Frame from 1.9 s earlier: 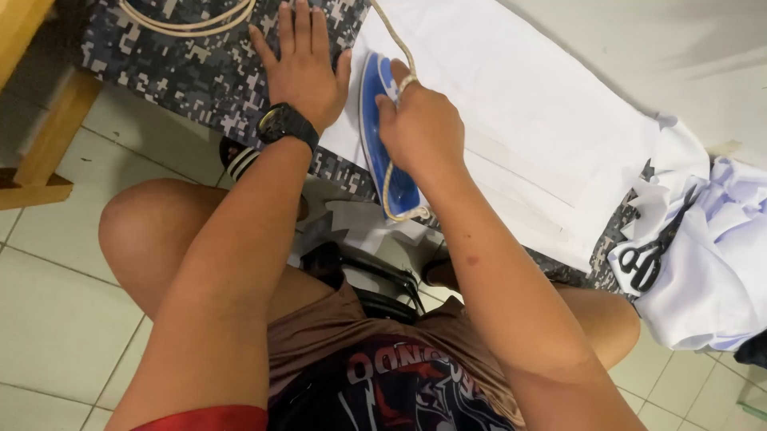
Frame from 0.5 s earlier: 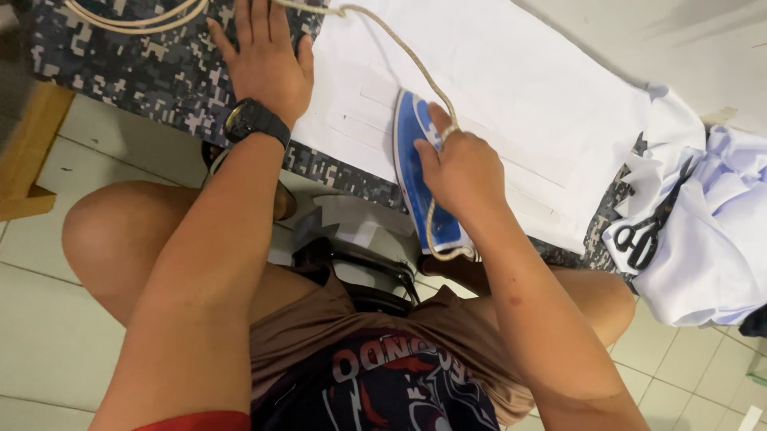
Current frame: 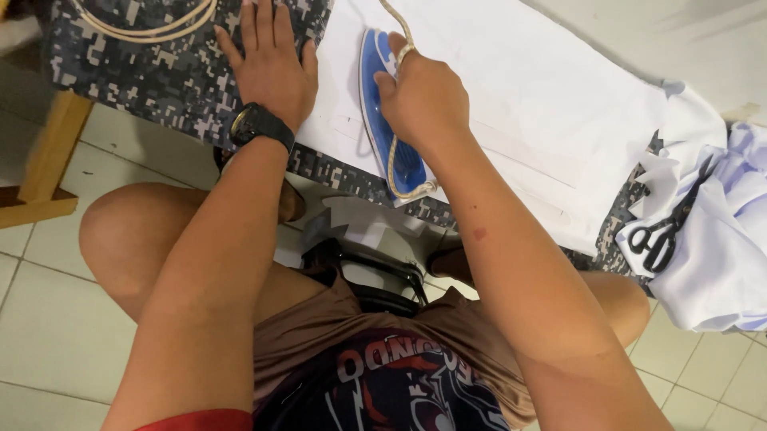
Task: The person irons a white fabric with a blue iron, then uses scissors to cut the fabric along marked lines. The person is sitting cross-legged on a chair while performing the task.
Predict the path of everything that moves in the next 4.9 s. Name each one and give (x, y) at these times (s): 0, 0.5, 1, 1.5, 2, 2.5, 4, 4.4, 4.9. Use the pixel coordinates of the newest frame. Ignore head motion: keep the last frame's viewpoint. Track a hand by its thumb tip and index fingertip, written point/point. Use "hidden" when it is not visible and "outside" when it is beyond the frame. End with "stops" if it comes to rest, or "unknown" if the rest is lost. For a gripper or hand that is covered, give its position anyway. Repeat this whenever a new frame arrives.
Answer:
blue and white iron: (389, 120) (444, 161) (460, 173) (457, 146) (497, 186) (496, 172) (522, 199) (527, 179) (550, 199)
left hand: (311, 41)/(281, 2) (414, 129)/(417, 83) (415, 138)/(415, 89) (416, 139)/(415, 98) (417, 142)/(414, 102) (415, 142)/(413, 102) (415, 144)/(412, 104) (413, 145)/(411, 102) (412, 145)/(408, 98)
right hand: (385, 75)/(399, 37) (445, 125)/(459, 89) (462, 139)/(477, 106) (463, 104)/(477, 73) (506, 156)/(520, 125) (506, 136)/(520, 107) (534, 173)/(545, 148) (546, 143)/(562, 119) (570, 165)/(585, 144)

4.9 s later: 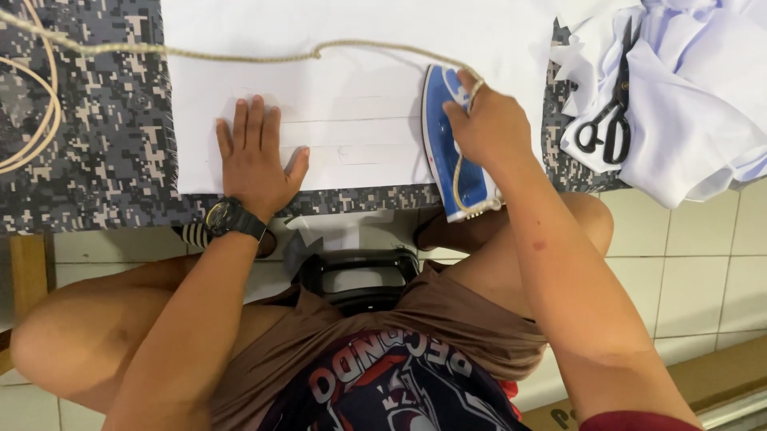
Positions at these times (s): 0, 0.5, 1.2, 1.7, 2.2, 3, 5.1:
blue and white iron: (453, 144) (469, 163) (483, 142) (490, 128) (503, 159) (507, 153) (590, 144)
left hand: (305, 149)/(276, 109) (294, 139)/(256, 100) (225, 82)/(144, 71) (223, 82)/(145, 71) (224, 83)/(146, 71) (224, 86)/(146, 72) (494, 168)/(501, 138)
right hand: (451, 103)/(464, 74) (467, 133)/(480, 106) (488, 100)/(504, 76) (498, 87)/(514, 63) (512, 124)/(525, 100) (515, 117)/(529, 92) (590, 101)/(612, 105)

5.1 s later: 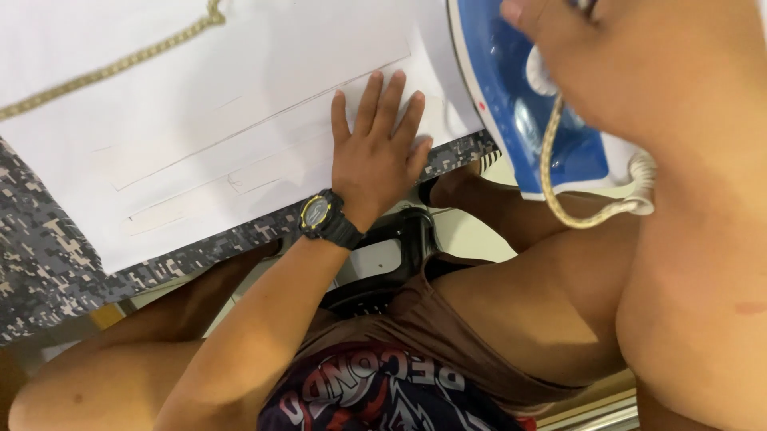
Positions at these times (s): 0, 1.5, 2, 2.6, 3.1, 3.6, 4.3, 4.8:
blue and white iron: (533, 84) (452, 127) (432, 89) (432, 91) (434, 106) (421, 135) (409, 101) (403, 22)
left hand: (427, 135)/(419, 94) (193, 165)/(119, 147) (152, 168)/(76, 156) (152, 169)/(78, 156) (127, 181)/(76, 173) (144, 184)/(87, 182) (146, 188)/(104, 173) (163, 165)/(118, 157)
right hand: (508, 10)/outside (434, 85)/(447, 33) (402, 18)/(441, 34) (408, 10)/(440, 29) (412, 51)/outside (385, 73)/(425, 42) (377, 45)/outside (397, 2)/outside

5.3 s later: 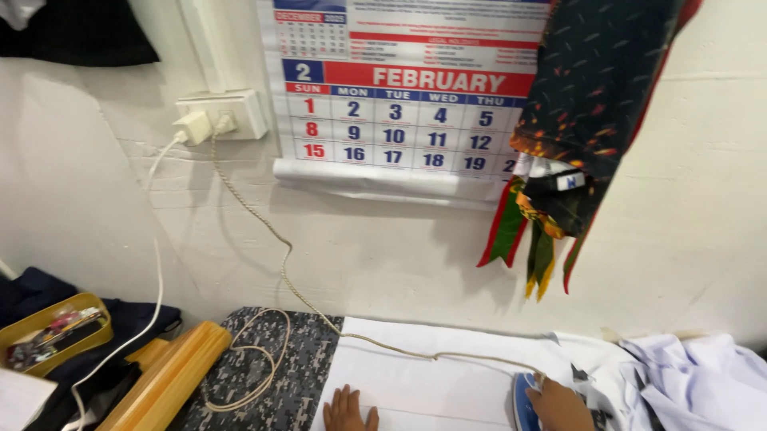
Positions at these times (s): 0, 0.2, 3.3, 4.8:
blue and white iron: (526, 405) (534, 424) (539, 419) outside
right hand: (530, 390)/(537, 377) (531, 391)/(538, 377) (537, 387)/(542, 381) (552, 401)/(560, 391)

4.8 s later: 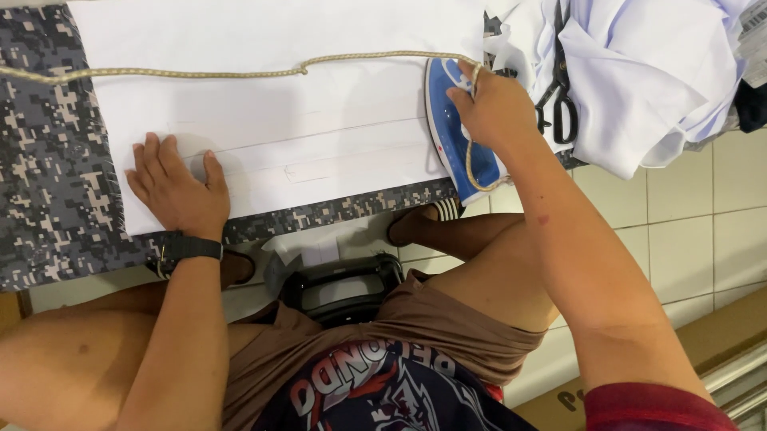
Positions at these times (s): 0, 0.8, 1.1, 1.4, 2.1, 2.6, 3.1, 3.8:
blue and white iron: (459, 129) (539, 117) (541, 127) (518, 124) (452, 146) (472, 132) (474, 132) (473, 125)
white fabric with marked lines: (288, 102) (288, 100) (231, 111) (236, 124) stops
left hand: (205, 153)/(170, 140) (126, 160)/(124, 175) (55, 172)/(15, 171) (375, 197)/(353, 150) (401, 193)/(388, 165) (397, 166)/(398, 156) (403, 174)/(402, 155) (380, 131)/(368, 105)
right hand: (456, 87)/(465, 65) (556, 72)/(569, 41) (558, 81)/(568, 50) (532, 86)/(540, 57) (452, 109)/(455, 81) (475, 97)/(481, 68) (475, 98)/(479, 68) (475, 90)/(482, 58)

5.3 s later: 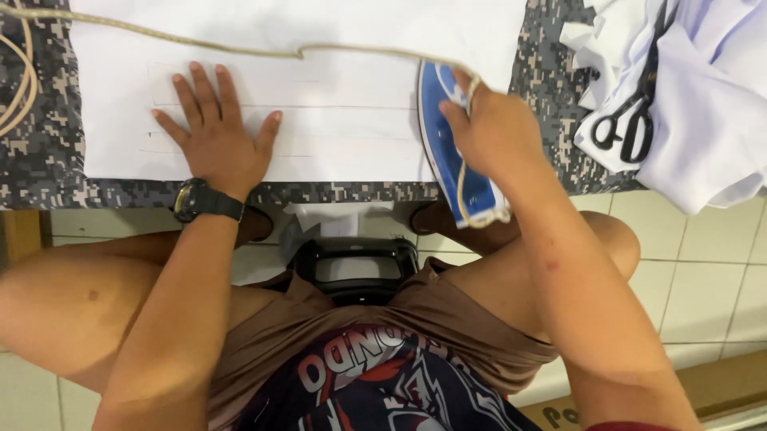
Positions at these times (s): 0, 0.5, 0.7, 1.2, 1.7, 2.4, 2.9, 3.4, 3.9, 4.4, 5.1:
blue and white iron: (455, 144) (450, 117) (449, 107) (465, 147) (490, 180) (462, 145) (396, 114) (391, 148) (245, 153) (175, 151) (146, 152)
left hand: (277, 115)/(217, 68) (187, 78)/(107, 56) (180, 74)/(99, 53) (179, 76)/(100, 55) (181, 76)/(103, 56) (145, 84)/(68, 72) (111, 98)/(39, 91) (126, 128)/(29, 142) (109, 139)/(38, 139) (86, 150)/(40, 140) (83, 149)/(36, 138)
right hand: (447, 101)/(460, 69) (446, 69)/(461, 42) (448, 60)/(462, 31) (465, 109)/(478, 78) (491, 153)/(503, 122) (455, 115)/(465, 74) (379, 90)/(398, 53) (376, 157)/(373, 113) (220, 167)/(213, 124) (156, 165)/(137, 124) (119, 159)/(100, 117)

